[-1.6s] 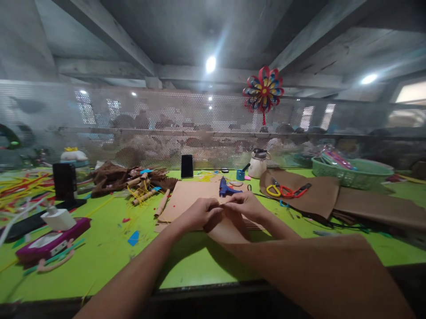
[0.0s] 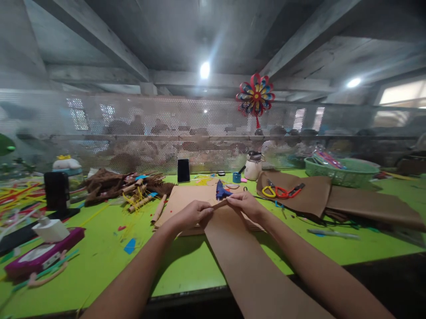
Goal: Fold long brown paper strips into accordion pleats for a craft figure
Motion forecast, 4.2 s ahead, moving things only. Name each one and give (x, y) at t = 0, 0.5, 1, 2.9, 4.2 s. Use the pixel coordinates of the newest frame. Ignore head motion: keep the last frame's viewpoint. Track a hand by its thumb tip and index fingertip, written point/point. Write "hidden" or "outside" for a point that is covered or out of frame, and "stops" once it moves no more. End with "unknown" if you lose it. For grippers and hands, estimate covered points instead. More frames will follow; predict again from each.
long brown paper strip: (248, 266) (247, 266) (250, 267) (228, 235) (237, 251)
left hand: (216, 211)/(208, 221) (213, 210)/(205, 221) (212, 213)/(207, 220) (203, 194)/(205, 197) (205, 222)/(213, 221)

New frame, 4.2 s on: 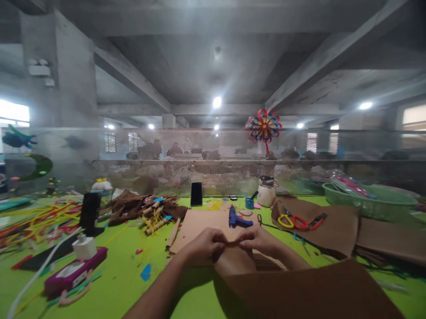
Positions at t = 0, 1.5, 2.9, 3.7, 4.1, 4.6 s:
long brown paper strip: (256, 288) (238, 313) (262, 307) (270, 298) (255, 305) (250, 294)
left hand: (221, 250)/(229, 250) (231, 242)/(231, 249) (234, 240)/(234, 248) (231, 237)/(232, 243) (232, 237)/(226, 248) (232, 231)/(227, 242)
right hand: (240, 248)/(235, 246) (241, 242)/(241, 246) (239, 240)/(236, 240) (239, 236)/(235, 239) (236, 238)/(234, 243) (243, 225)/(239, 229)

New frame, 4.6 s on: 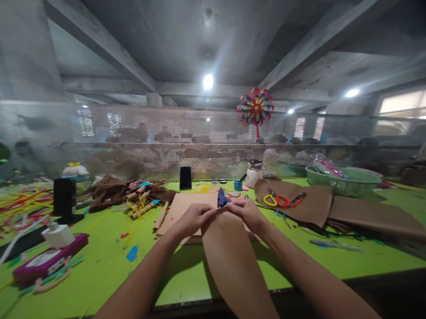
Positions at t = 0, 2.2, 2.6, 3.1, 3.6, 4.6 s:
long brown paper strip: (233, 266) (222, 244) (223, 251) (219, 254) stops
left hand: (217, 212)/(213, 222) (202, 203)/(210, 212) (215, 226)/(212, 229) (207, 226)/(208, 229) (214, 222)/(206, 234) (212, 227)/(211, 233)
right hand: (229, 206)/(225, 210) (224, 225)/(224, 229) (219, 224)/(218, 226) (223, 223)/(223, 227) unknown

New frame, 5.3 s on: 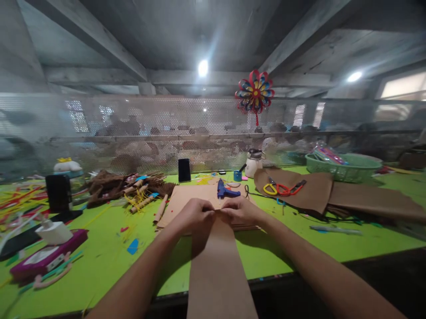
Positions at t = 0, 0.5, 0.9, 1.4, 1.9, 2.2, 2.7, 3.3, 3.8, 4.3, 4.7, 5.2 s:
long brown paper strip: (218, 266) (222, 265) (224, 265) (221, 260) (224, 259) (227, 258) (228, 263) (229, 273) (229, 274) (222, 270) (218, 267) (221, 266)
left hand: (212, 214)/(214, 217) (214, 212)/(211, 223) (214, 215)/(215, 221) (217, 216)/(212, 223) (217, 216)/(210, 225) (217, 217)/(210, 227) (208, 219)/(204, 225) (211, 216)/(209, 224) (211, 217)/(202, 225) (206, 218)/(208, 215) (202, 214)/(210, 208) (208, 201)/(212, 216)

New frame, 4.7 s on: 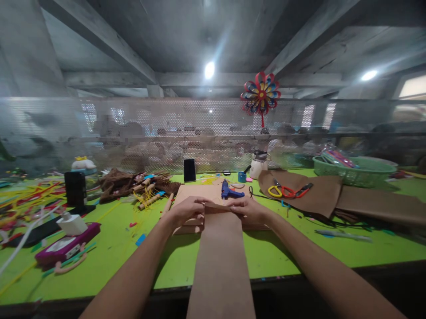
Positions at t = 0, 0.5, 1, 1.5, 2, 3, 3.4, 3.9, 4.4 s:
long brown paper strip: (221, 264) (224, 263) (218, 262) (219, 261) (221, 262) (235, 263) (234, 259) (234, 259) (238, 259)
left hand: (206, 212)/(214, 206) (213, 200)/(216, 214) (214, 200)/(209, 215) (211, 200)/(207, 212) (214, 205)/(207, 216) (220, 213)/(216, 221) (223, 211)/(224, 215) (223, 210)/(221, 217) (224, 210)/(220, 217)
right hand: (230, 210)/(225, 212) (230, 208)/(225, 209) (233, 206)/(226, 207) (231, 208)/(225, 204) (229, 209)/(220, 205) (230, 207)/(228, 212) (231, 208)/(230, 214) (230, 211)/(228, 214) (228, 207)/(227, 213)

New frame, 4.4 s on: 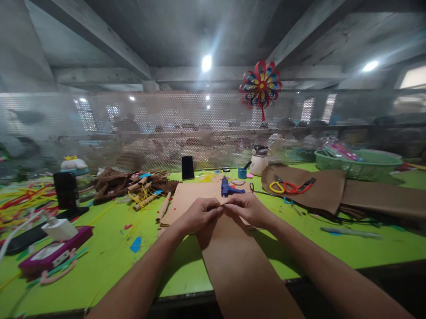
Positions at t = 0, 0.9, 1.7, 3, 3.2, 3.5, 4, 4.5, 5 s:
long brown paper strip: (240, 264) (253, 269) (217, 257) (221, 222) (235, 247) (241, 260) (239, 264) (248, 244) (257, 269)
left hand: (224, 210)/(219, 218) (224, 213)/(218, 221) (210, 196)/(209, 199) (218, 208)/(219, 211) (218, 209)/(217, 217) (214, 204)/(217, 200) (212, 202)/(216, 197) (216, 203)/(216, 214) (224, 210)/(224, 220)
right hand: (228, 207)/(227, 213) (230, 201)/(233, 206) (238, 194)/(232, 193) (228, 216)/(224, 213) (231, 209)/(226, 208) (233, 204)/(227, 202) (236, 199)/(232, 192) (233, 205)/(227, 204) (229, 207)/(224, 206)

